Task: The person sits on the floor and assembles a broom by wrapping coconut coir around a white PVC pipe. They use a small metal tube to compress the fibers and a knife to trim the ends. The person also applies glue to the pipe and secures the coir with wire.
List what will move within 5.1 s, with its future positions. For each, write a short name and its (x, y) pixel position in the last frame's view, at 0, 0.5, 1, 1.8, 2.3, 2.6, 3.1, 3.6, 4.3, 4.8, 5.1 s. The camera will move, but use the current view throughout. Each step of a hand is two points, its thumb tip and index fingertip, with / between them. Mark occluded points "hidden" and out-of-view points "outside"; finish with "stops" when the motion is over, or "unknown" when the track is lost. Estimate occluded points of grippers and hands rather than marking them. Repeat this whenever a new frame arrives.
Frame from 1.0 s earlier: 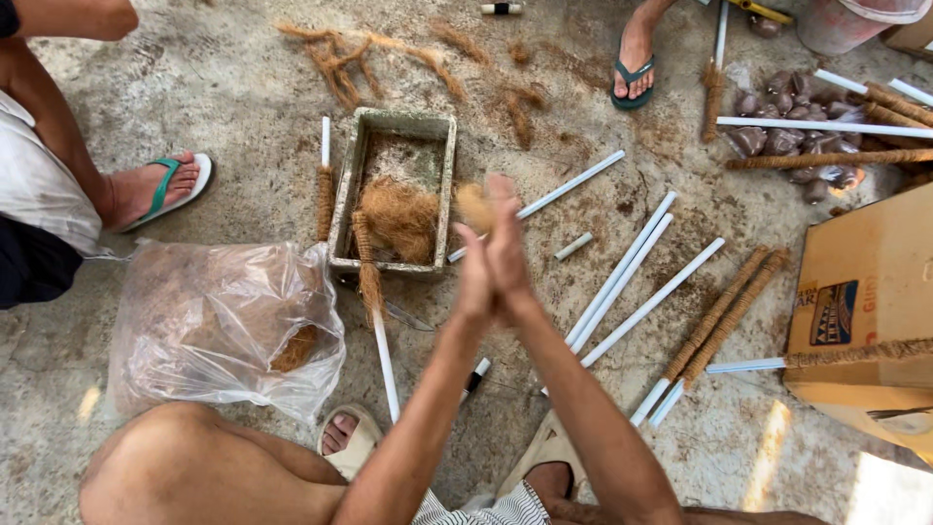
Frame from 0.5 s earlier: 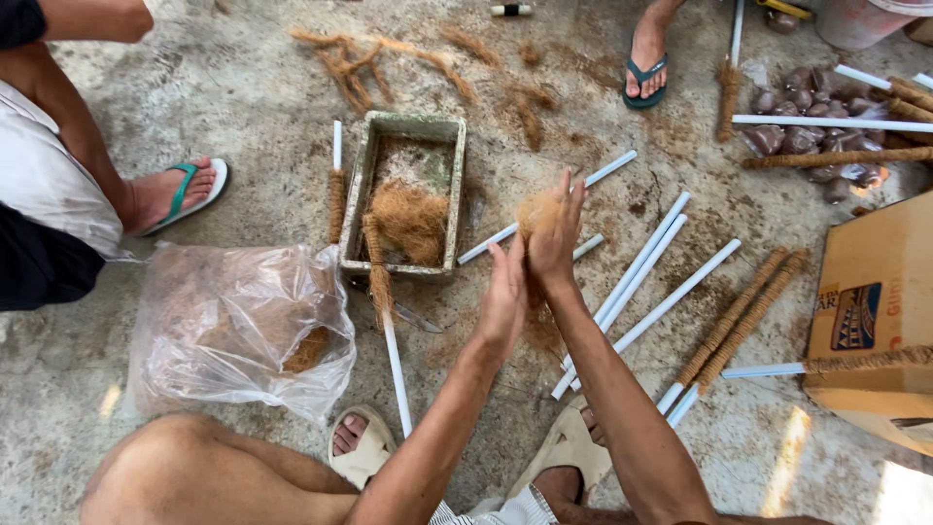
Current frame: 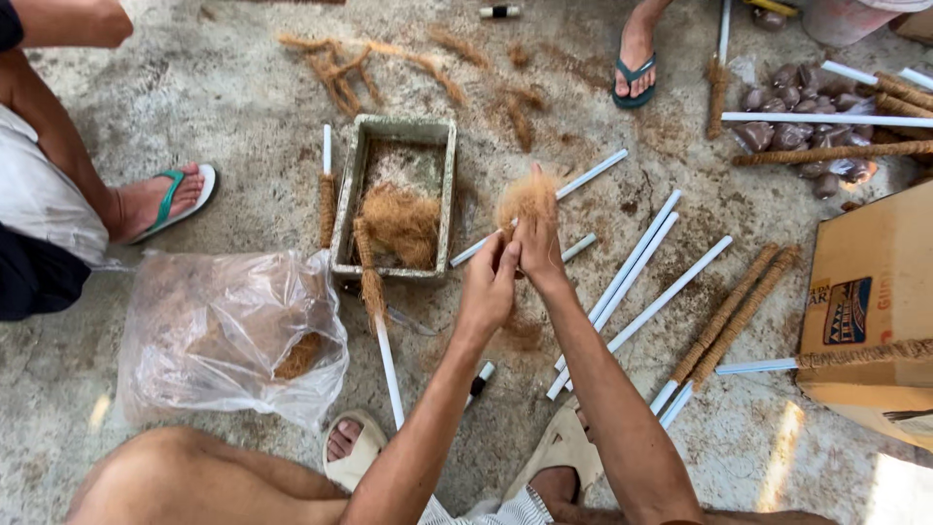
tuft of brown coconut coir: (525, 204) (486, 247) (493, 265) (482, 230) (514, 277) (502, 227) (520, 251) (420, 194) (398, 259) (497, 217) (404, 247)
left hand: (511, 247)/(516, 234) (436, 212)/(449, 195) (461, 226)/(475, 197) (445, 224)/(477, 194) (459, 239)/(490, 209) (469, 233)/(493, 201) (515, 247)/(522, 231) (361, 214)/(381, 179) (402, 234)/(445, 184) (444, 228)/(487, 210) (440, 238)/(457, 201)
right hand: (535, 180)/(543, 149) (490, 200)/(455, 203) (486, 214)/(484, 162) (482, 197)/(477, 150) (507, 210)/(491, 166) (523, 188)/(511, 146) (570, 173)/(568, 144) (437, 236)/(426, 239) (394, 234)/(396, 194) (459, 196)/(485, 144) (441, 228)/(442, 180)

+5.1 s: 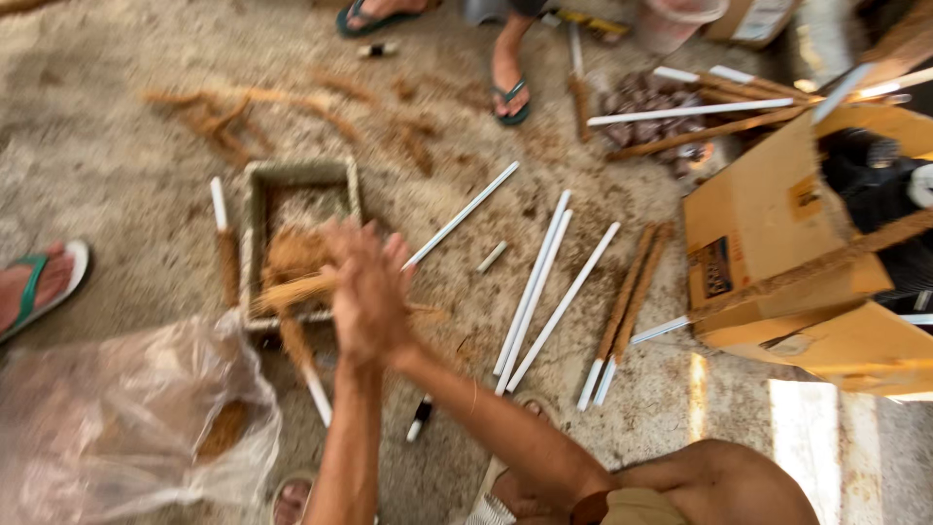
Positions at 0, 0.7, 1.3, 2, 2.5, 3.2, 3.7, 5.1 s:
tuft of brown coconut coir: (321, 289) (302, 250) (289, 228) (229, 262) (331, 243) (340, 251) (424, 238) (412, 257)
left hand: (357, 273)/(368, 234) (311, 244)/(331, 228) (351, 244)/(352, 233) (229, 265)/(238, 247) (358, 257)/(358, 217) (365, 275)/(372, 243) (417, 269)/(423, 264) (406, 277)/(429, 259)
right hand: (354, 263)/(348, 216) (369, 285)/(377, 288) (396, 245)/(394, 243) (492, 201)/(499, 194) (370, 234)/(349, 215) (374, 225)/(392, 186) (408, 206)/(389, 222) (436, 195)/(456, 167)

